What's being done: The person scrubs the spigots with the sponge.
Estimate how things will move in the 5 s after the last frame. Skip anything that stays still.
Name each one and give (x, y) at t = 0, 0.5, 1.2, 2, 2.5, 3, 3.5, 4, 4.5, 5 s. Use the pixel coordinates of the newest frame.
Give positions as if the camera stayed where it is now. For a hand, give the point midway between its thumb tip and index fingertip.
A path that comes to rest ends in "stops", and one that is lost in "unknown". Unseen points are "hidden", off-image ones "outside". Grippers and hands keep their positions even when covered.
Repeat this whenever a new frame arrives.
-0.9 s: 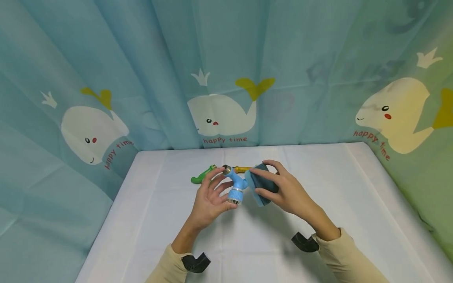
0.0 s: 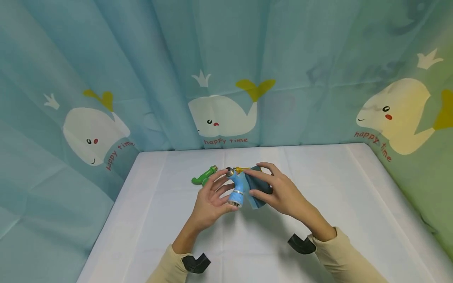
blue spigot: (238, 187) (236, 192) (235, 188) (237, 187) (235, 191) (232, 186) (231, 180) (229, 177) (231, 182) (232, 187)
blue sponge with dark scouring side: (258, 187) (251, 187) (252, 184) (256, 177) (249, 183) (250, 188) (253, 177) (248, 177) (253, 178) (248, 183)
left hand: (233, 189) (233, 189) (230, 187) (233, 189) (233, 190) (227, 187) (224, 182) (222, 180) (224, 185) (228, 188)
right hand: (247, 182) (246, 182) (245, 193) (249, 188) (245, 180) (242, 184) (245, 177) (244, 174) (244, 176) (241, 191)

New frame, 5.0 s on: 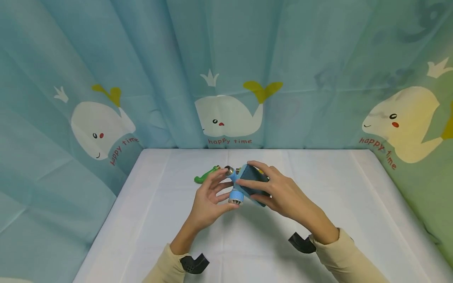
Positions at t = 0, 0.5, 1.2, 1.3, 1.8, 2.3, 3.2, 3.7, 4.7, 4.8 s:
blue spigot: (236, 187) (236, 193) (239, 185) (238, 185) (242, 182) (245, 182) (267, 174) (276, 176) (289, 177) (290, 178)
blue sponge with dark scouring side: (252, 184) (251, 183) (256, 184) (253, 186) (275, 184) (296, 182) (320, 187) (329, 191) (336, 194) (336, 195)
left hand: (232, 188) (234, 189) (233, 187) (233, 186) (236, 183) (243, 180) (271, 172) (284, 178) (296, 181) (296, 181)
right hand: (245, 192) (245, 184) (249, 180) (249, 181) (272, 179) (294, 177) (319, 182) (328, 185) (336, 188) (336, 189)

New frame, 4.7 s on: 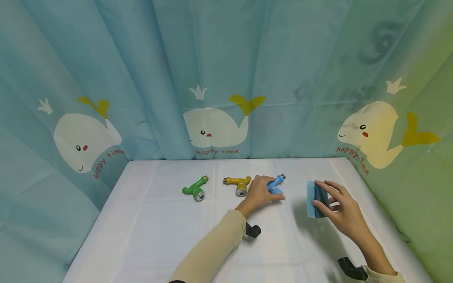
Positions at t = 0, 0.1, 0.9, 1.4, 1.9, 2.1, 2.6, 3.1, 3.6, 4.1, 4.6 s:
yellow spigot: (240, 185) (240, 185) (240, 185) (240, 185) (240, 185) (240, 183) (239, 183) (242, 182) (243, 178) (247, 180) (258, 183)
blue sponge with dark scouring side: (317, 199) (317, 199) (315, 199) (312, 200) (309, 202) (309, 204) (309, 205) (308, 206) (308, 207) (305, 205) (289, 199)
left hand: (281, 189) (281, 189) (279, 184) (258, 182) (241, 183) (241, 186) (243, 188) (244, 186) (242, 176) (237, 178) (236, 182)
right hand: (317, 194) (317, 194) (314, 194) (311, 195) (308, 197) (308, 198) (307, 199) (307, 201) (306, 201) (302, 200) (288, 193)

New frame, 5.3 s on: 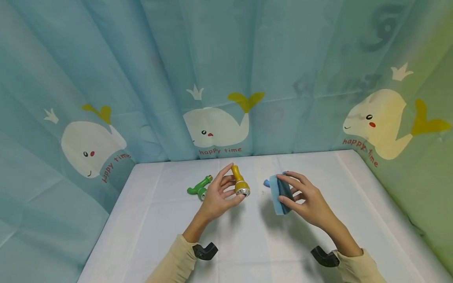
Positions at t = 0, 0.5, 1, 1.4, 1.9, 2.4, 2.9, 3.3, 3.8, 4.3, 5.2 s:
yellow spigot: (240, 182) (247, 188) (245, 189) (243, 189) (241, 191) (238, 190) (238, 193) (238, 194) (235, 194) (236, 192) (232, 190)
blue sponge with dark scouring side: (280, 194) (262, 194) (261, 194) (259, 192) (260, 190) (261, 190) (253, 189) (251, 187) (251, 187) (254, 190) (251, 194)
left hand: (239, 181) (245, 187) (245, 189) (243, 189) (242, 190) (239, 191) (240, 191) (239, 192) (237, 192) (238, 192) (234, 189)
right hand: (280, 188) (263, 186) (257, 189) (256, 188) (253, 191) (253, 193) (249, 192) (247, 188) (245, 192) (247, 199) (245, 196)

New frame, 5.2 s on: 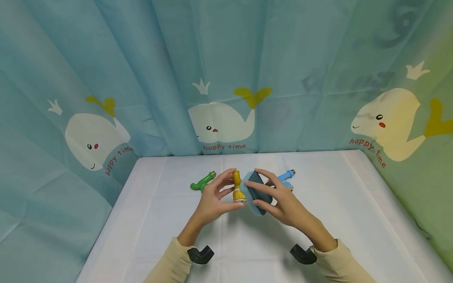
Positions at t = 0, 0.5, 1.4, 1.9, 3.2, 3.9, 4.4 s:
yellow spigot: (238, 188) (237, 188) (238, 191) (237, 192) (233, 185) (230, 182) (230, 181)
left hand: (239, 187) (238, 189) (237, 190) (235, 192) (230, 185) (227, 181) (226, 181)
right hand: (250, 194) (250, 193) (251, 187) (255, 184) (249, 188) (244, 191) (250, 187)

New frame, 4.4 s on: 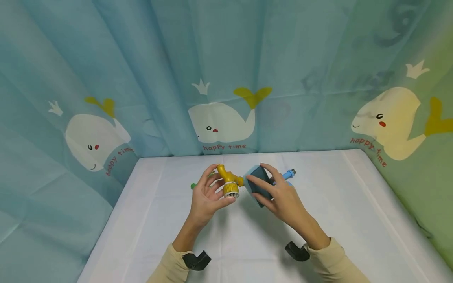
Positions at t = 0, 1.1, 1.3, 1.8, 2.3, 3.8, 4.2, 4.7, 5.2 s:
yellow spigot: (230, 181) (237, 192) (236, 192) (236, 193) (235, 191) (234, 189) (236, 191) (231, 185) (231, 184)
blue sponge with dark scouring side: (258, 185) (259, 192) (253, 189) (253, 189) (253, 195) (257, 195) (255, 184) (251, 189) (248, 186)
left hand: (226, 181) (235, 192) (235, 192) (236, 193) (236, 191) (234, 189) (236, 191) (230, 185) (229, 184)
right hand: (250, 187) (251, 187) (248, 185) (247, 188) (245, 197) (248, 198) (245, 186) (244, 188) (242, 185)

